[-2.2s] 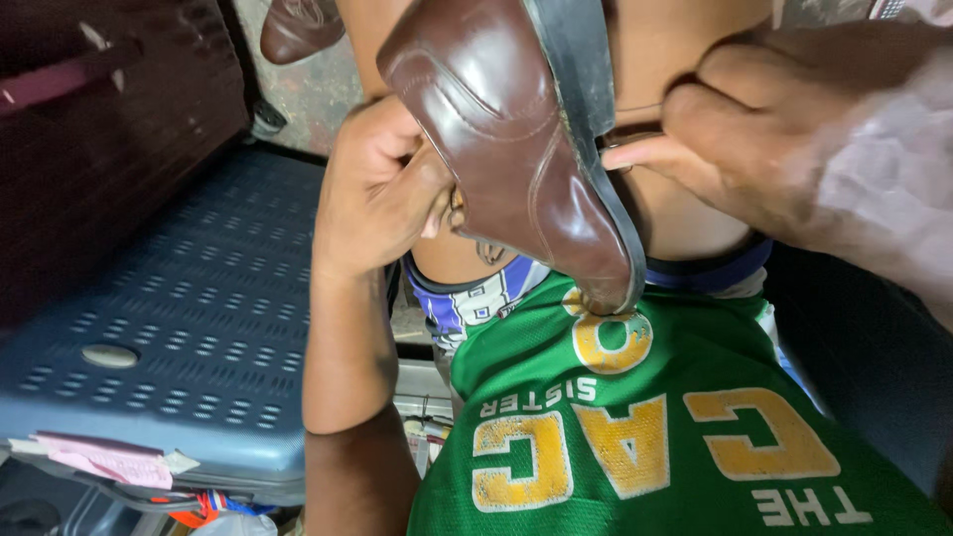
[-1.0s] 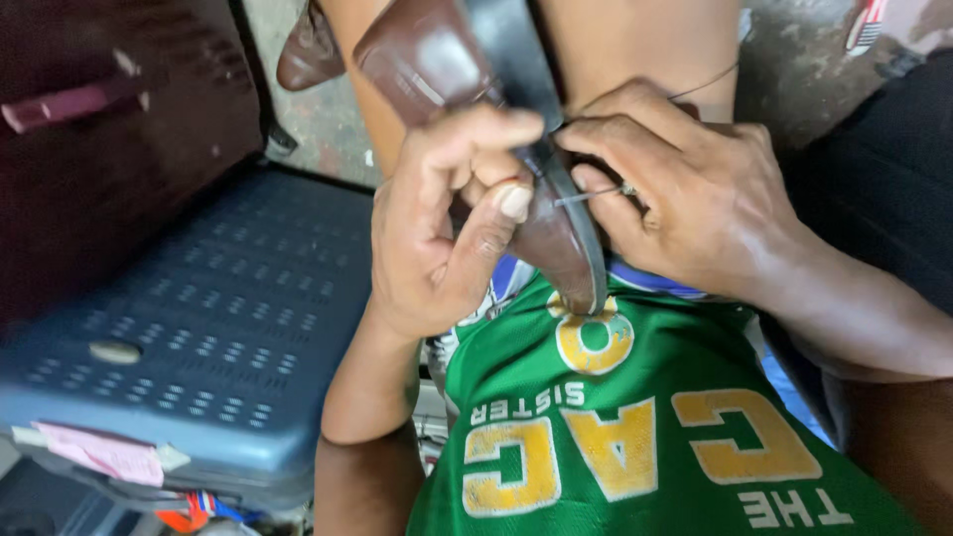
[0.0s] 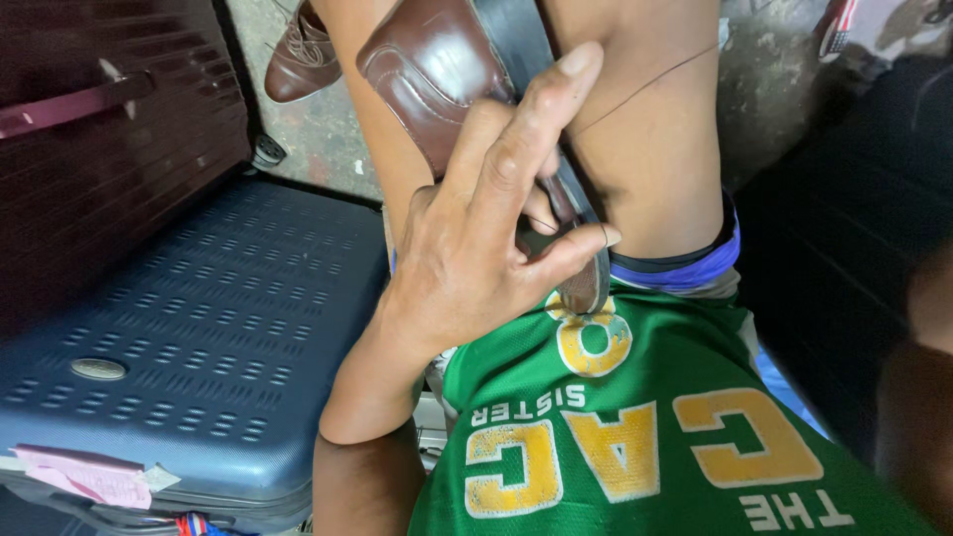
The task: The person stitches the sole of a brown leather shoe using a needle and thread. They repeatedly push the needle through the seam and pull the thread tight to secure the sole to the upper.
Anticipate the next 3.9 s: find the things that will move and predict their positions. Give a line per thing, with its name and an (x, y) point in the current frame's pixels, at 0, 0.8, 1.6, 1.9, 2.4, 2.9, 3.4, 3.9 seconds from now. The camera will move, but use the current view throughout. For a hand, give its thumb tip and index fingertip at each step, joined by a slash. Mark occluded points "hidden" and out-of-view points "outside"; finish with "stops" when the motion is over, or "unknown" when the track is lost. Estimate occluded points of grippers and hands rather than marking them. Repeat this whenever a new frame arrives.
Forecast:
brown leather shoe: (476, 112) (491, 145) (496, 135) (486, 137) (492, 137) (509, 137) (511, 158) (511, 133)
yellow-handled stitching awl: (699, 161) (697, 146) (639, 151) (661, 177) (664, 162) (785, 53) (734, 83) (691, 118)
dark stitching thread: (640, 92) (618, 118) (596, 137) (607, 111) (604, 150) (620, 139) (625, 161) (654, 103)
left hand: (579, 245)/(542, 109) (418, 154)/(409, 150) (374, 134)/(360, 128) (429, 179)/(410, 181) (440, 186)/(413, 184) (472, 194)/(477, 172) (476, 212)/(427, 224) (540, 192)/(513, 135)
right hand: (632, 169)/(632, 128) (684, 169)/(686, 82) (557, 211)/(592, 86) (615, 244)/(629, 77) (627, 190)/(636, 141) (763, 86)/(734, 115) (668, 102)/(679, 143) (728, 77)/(664, 122)

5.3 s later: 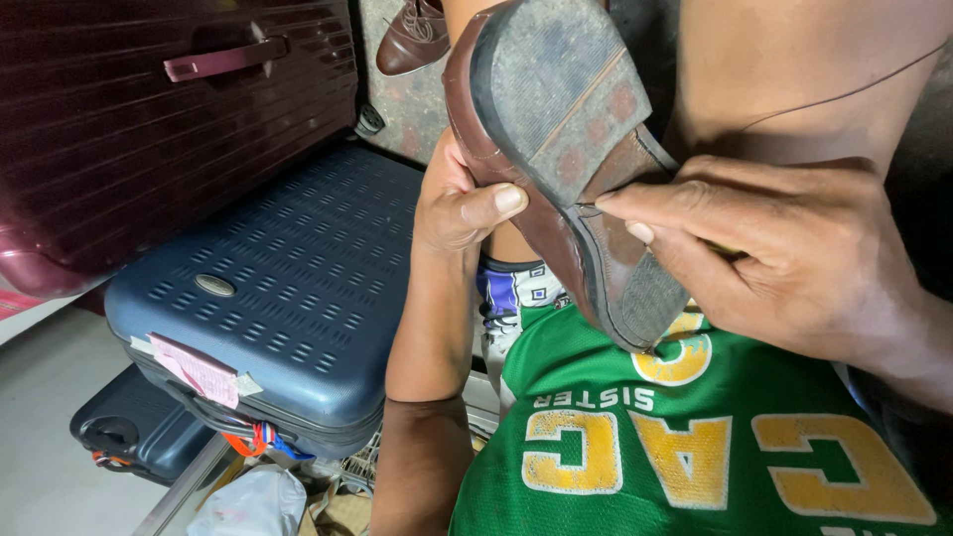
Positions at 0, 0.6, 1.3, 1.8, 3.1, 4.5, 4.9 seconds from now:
brown leather shoe: (558, 164) (569, 153) (581, 147) (586, 141) (597, 129) (585, 155) (578, 156)
yellow-handled stitching awl: (593, 204) (605, 187) (632, 164) (650, 158) (755, 155) (735, 135) (740, 130)
left hand: (511, 196)/(533, 121) (541, 202)/(551, 140) (598, 191)/(592, 150) (591, 197)/(593, 161) (668, 141)/(697, 101) (516, 174)/(509, 154) (511, 162)/(511, 150)
right hand: (649, 226)/(619, 192) (672, 206)/(632, 178) (683, 174)/(649, 141) (700, 171)/(667, 146) (707, 165)/(707, 154) (675, 153)/(676, 137) (682, 157)/(686, 139)

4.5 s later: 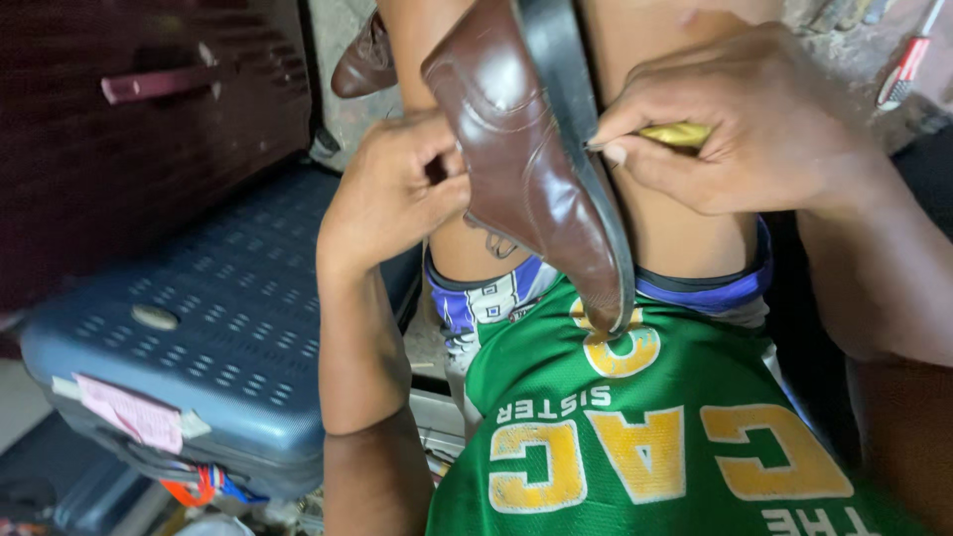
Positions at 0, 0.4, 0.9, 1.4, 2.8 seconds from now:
yellow-handled stitching awl: (663, 134) (666, 130) (672, 130) (675, 134) (595, 150)
left hand: (469, 175)/(462, 156) (464, 162)/(464, 150) (446, 152)/(453, 149) (433, 147)/(446, 159) (515, 167)/(523, 164)

